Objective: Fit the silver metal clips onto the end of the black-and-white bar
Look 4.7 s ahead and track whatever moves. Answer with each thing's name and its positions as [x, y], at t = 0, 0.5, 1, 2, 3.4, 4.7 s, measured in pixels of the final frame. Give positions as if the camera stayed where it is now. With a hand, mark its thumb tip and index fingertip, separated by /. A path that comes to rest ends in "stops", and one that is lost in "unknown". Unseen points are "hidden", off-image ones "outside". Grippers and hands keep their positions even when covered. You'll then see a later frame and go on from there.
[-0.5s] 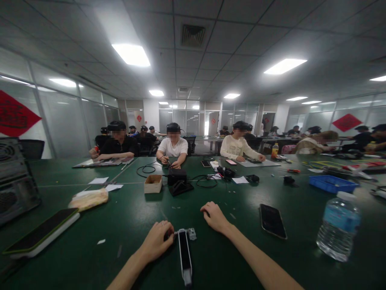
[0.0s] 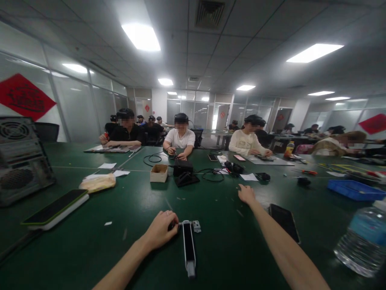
right hand: [240, 191]/[240, 184] [237, 191]/[235, 191] [210, 213]/[210, 214] [198, 223]/[196, 222] stops

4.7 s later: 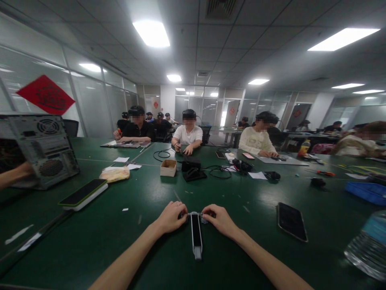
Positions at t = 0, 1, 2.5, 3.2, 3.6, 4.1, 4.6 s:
left hand: [185, 216]/[186, 216] [186, 216]/[186, 216] [186, 215]/[186, 216] [185, 216]/[186, 216] [185, 214]/[186, 214] [193, 216]/[195, 215] [196, 218]/[196, 217]
right hand: [204, 216]/[202, 215] [204, 213]/[202, 214] [206, 213]/[201, 214] [215, 207]/[211, 205] [216, 210]/[213, 210] [199, 217]/[195, 216] [201, 219]/[194, 217]

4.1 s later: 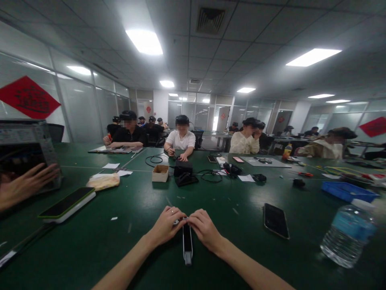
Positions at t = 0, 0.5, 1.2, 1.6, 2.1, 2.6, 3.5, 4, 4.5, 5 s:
left hand: [184, 221]/[186, 220] [187, 223]/[187, 222] [176, 223]/[176, 221] [177, 223]/[177, 221] [177, 222]/[176, 223] [177, 222]/[177, 223] [177, 222]/[177, 222] [177, 222]/[177, 221] [178, 221]/[177, 221] [177, 217]/[177, 219]
right hand: [190, 222]/[186, 221] [192, 223]/[185, 222] [198, 219]/[196, 221] stops

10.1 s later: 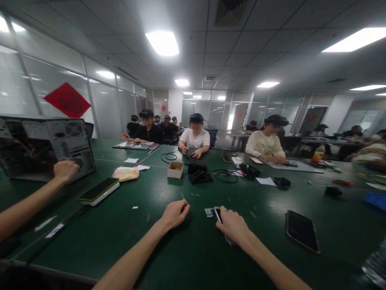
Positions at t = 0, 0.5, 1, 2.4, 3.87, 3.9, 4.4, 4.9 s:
black-and-white bar: [223, 223] [269, 206] [267, 204] [265, 203] [272, 204] stops
silver metal clip: [209, 213] [257, 197] stops
left hand: [188, 206]/[187, 209] [190, 208]/[188, 211] [190, 209]/[188, 213] [190, 213]/[189, 215] stops
right hand: [221, 221]/[221, 215] [266, 202]/[268, 200] [263, 197]/[255, 193] [262, 200]/[256, 192] unknown

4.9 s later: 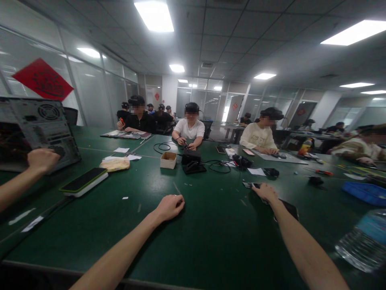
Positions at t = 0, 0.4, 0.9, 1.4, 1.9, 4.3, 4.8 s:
right hand: [253, 186]/[262, 185] [252, 186]/[261, 187] [249, 180]/[250, 180] [255, 191]/[259, 190] [257, 190]/[262, 187] [267, 188]/[264, 198] [264, 190]/[264, 200]

